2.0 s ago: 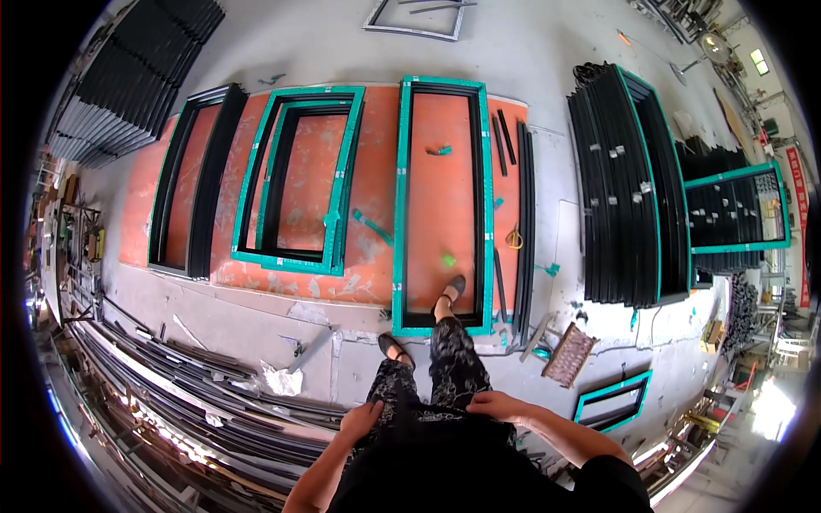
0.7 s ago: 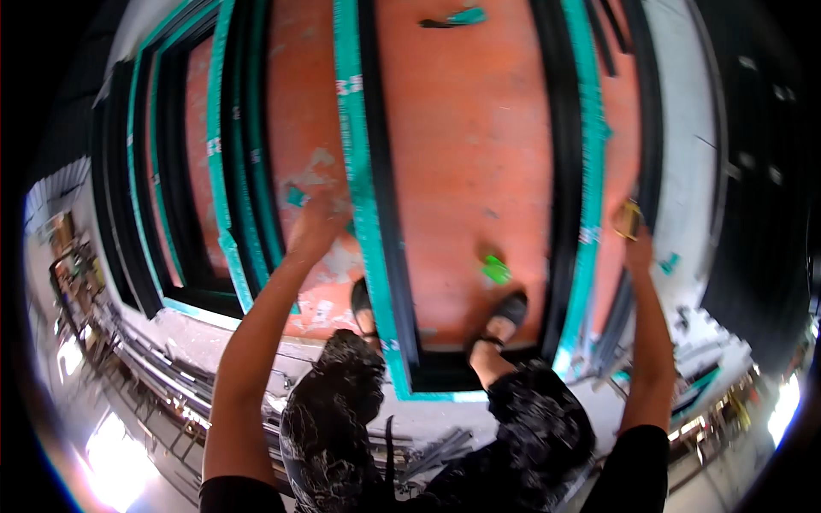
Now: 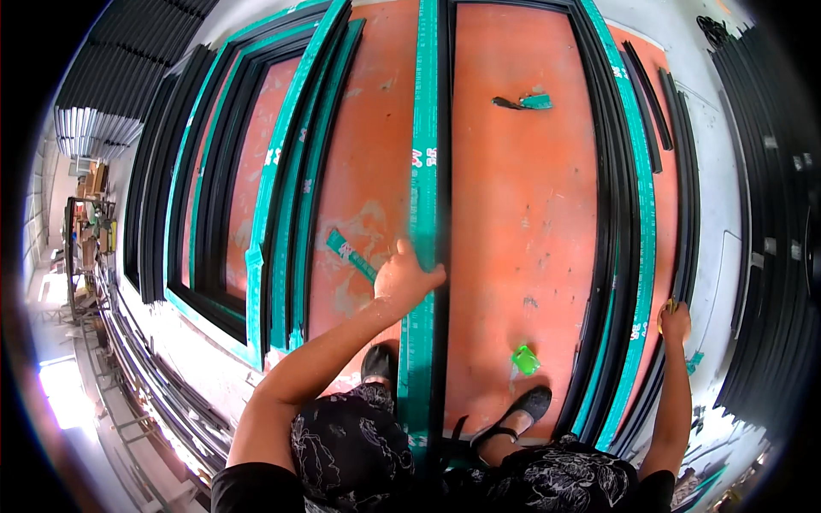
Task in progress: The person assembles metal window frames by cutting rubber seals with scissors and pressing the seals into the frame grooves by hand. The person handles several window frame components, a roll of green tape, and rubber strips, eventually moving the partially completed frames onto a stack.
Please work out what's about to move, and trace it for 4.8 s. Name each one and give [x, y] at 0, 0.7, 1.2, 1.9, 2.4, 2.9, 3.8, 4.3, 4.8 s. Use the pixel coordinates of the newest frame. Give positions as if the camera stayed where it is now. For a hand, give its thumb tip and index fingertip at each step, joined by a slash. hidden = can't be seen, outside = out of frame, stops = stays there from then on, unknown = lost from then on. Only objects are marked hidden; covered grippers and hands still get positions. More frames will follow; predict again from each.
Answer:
yellow-handled scissors: [668, 312] [518, 320] [459, 294] [445, 278] [395, 301] [451, 284] [443, 271] stops
left hand: [441, 270]/[405, 257] [410, 262]/[403, 259] [403, 249]/[403, 247] [428, 237]/[418, 234] [423, 233]/[417, 232] [420, 269]/[414, 263] [432, 313]/[417, 308] stops
right hand: [669, 311]/[677, 310] [537, 319]/[536, 287] [506, 295]/[497, 275] [505, 271]/[493, 256] [454, 297]/[435, 284] [511, 279]/[499, 258] [493, 267]/[481, 248] [488, 273]/[478, 253] [483, 265]/[471, 248]

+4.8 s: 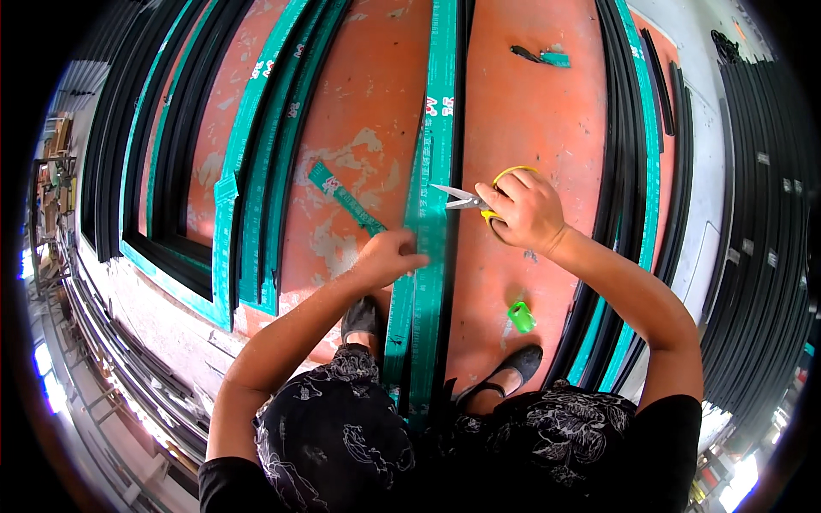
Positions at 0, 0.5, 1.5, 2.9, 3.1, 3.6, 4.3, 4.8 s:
yellow-handled scissors: [484, 203] [477, 200] [473, 150] [520, 188] [529, 179] [507, 121] [534, 129] [540, 310]
long green-taped window frame: [436, 190] [436, 190] [436, 190] [436, 190] [436, 190] [436, 190] [436, 190] [443, 161]
piece of green protective tape: hidden hidden [436, 158] [430, 136] [436, 123] [424, 58] [358, 219] [360, 200]
left hand: [426, 260]/[410, 260] [428, 260]/[411, 260] [441, 219]/[440, 202] [413, 130]/[408, 126] [418, 98]/[411, 93] [409, 20]/[406, 23] [384, 163]/[391, 146] [461, 113]/[443, 127]
right hand: [494, 210]/[486, 189] [490, 202]/[482, 184] [480, 158]/[482, 146] [519, 196]/[522, 187] [529, 190]/[531, 180] [515, 127]/[514, 109] [540, 137]/[539, 123] [539, 321]/[546, 304]

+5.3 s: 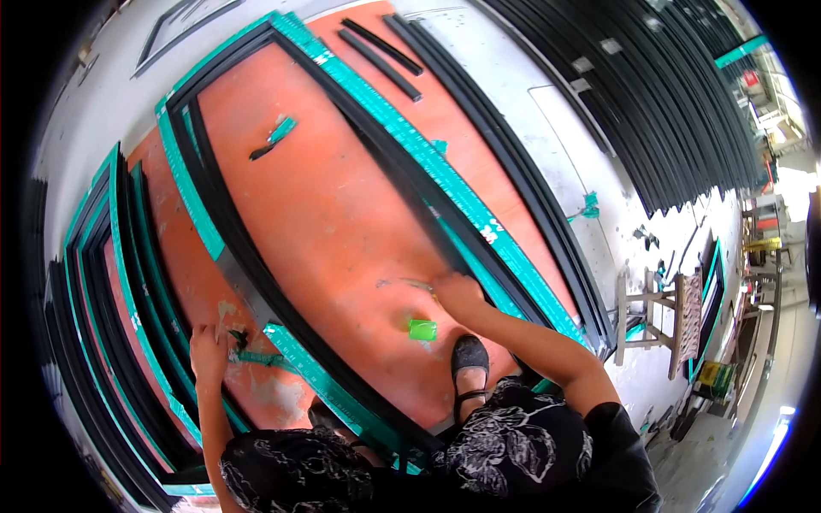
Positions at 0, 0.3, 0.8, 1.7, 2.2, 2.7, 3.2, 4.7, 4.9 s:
short black strip: [381, 63] [381, 63] [381, 63] [381, 63] [381, 63] [388, 68] [449, 144] [344, 142] [343, 136]
left hand: [218, 330]/[211, 329] [227, 305]/[219, 308] [239, 283]/[227, 280] [269, 270]/[263, 264] [231, 259]/[195, 248] [233, 258]/[200, 243] [229, 260]/[197, 244] [308, 215]/[293, 212] [303, 210]/[287, 201]
right hand: [443, 289]/[444, 289] [471, 256]/[478, 258] [547, 272]/[559, 249] [565, 267]/[566, 261] [437, 137]/[436, 131] [417, 109]/[422, 106] [482, 215]/[490, 188] [421, 202]/[417, 178] [325, 152]/[326, 155]

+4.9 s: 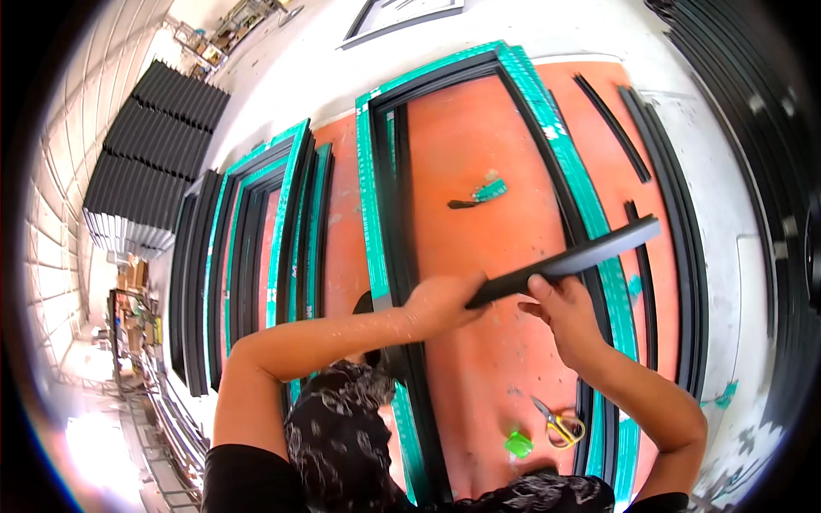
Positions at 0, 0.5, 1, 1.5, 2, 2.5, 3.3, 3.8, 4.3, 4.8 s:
long green-taped window frame: [395, 346] [415, 338] [406, 338] [377, 289] [384, 301] [374, 296] [383, 324] [404, 376] [404, 376] [391, 365]
short black strip: [558, 265] [464, 178] [411, 162] [436, 144] [424, 133] [427, 135] [458, 101] stops
short black strip: [645, 282] [645, 282] [645, 282] [645, 282] [645, 282] [645, 282] [645, 282] [637, 278] [690, 343] [564, 399]
left hand: [486, 309]/[475, 289] [393, 162]/[371, 174] [365, 250]/[359, 249] [355, 149]/[348, 140] [391, 172]/[370, 138] [409, 150]/[388, 124] [423, 113]/[416, 96] [557, 241]/[565, 223] [375, 306]/[356, 299] [404, 277]/[382, 277]
right hand: [534, 279]/[533, 270] [459, 169]/[464, 176] [418, 145]/[418, 152] [435, 130]/[435, 137] [437, 122]/[439, 127] [432, 120]/[437, 129] [675, 354]/[679, 350] [636, 298]/[646, 294] [668, 375]/[677, 375] [529, 468]/[543, 462]

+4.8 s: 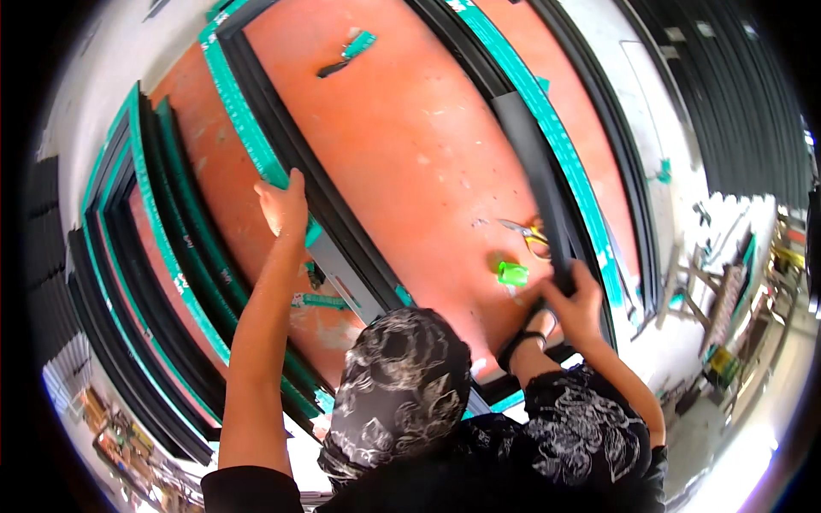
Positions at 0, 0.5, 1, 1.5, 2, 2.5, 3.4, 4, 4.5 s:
long green-taped window frame: [340, 263] [330, 243] [282, 218] [574, 439] [524, 378] [516, 432] [456, 422] [443, 395] [443, 395]
short black strip: [541, 192] [693, 300] [704, 367] [733, 291] [636, 354] [555, 411] [557, 421] stops
left hand: [297, 169]/[273, 187] [299, 158]/[272, 173] [264, 145]/[232, 159] [728, 278]/[719, 265] [616, 369]/[605, 369] [529, 425]/[521, 410] [549, 414]/[538, 413] [558, 410]/[545, 406] [555, 421]/[544, 404]
right hand: [548, 282]/[555, 269] [647, 399]/[664, 386] [678, 379]/[672, 384] [698, 299]/[696, 293] [592, 341]/[592, 331] [608, 365]/[615, 362] [571, 398]/[575, 383] stops

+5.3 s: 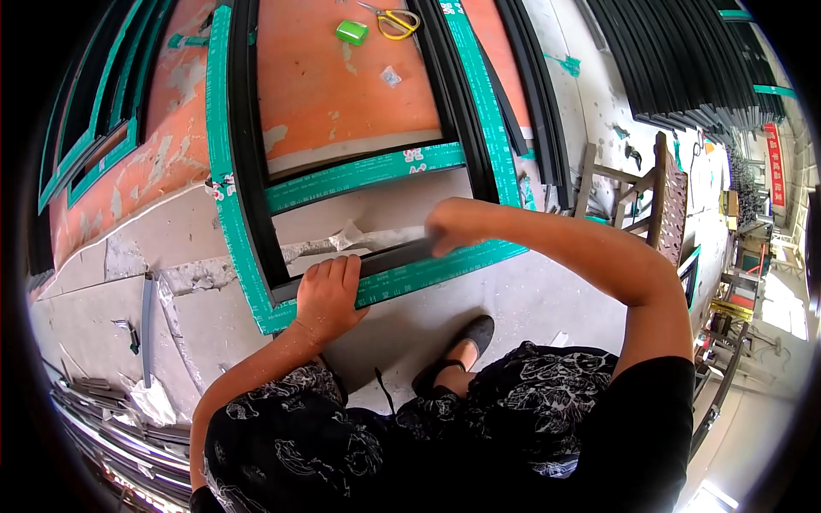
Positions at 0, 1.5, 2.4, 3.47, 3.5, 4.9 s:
short black strip: [378, 263] [432, 258] stops
long black strip: hidden [520, 2] [431, 21] [440, 29] [442, 33] [446, 78]
left hand: [364, 306]/[356, 259] [354, 292]/[334, 278] [426, 52]/[443, 68] [445, 72]/[448, 83] [443, 74]/[445, 84] [454, 87]/[444, 93]
right hand: [438, 259]/[440, 246] [536, 168]/[542, 175] [468, 202]/[484, 164] [477, 185]/[491, 152] [481, 182]/[490, 151] [463, 191]/[498, 173]

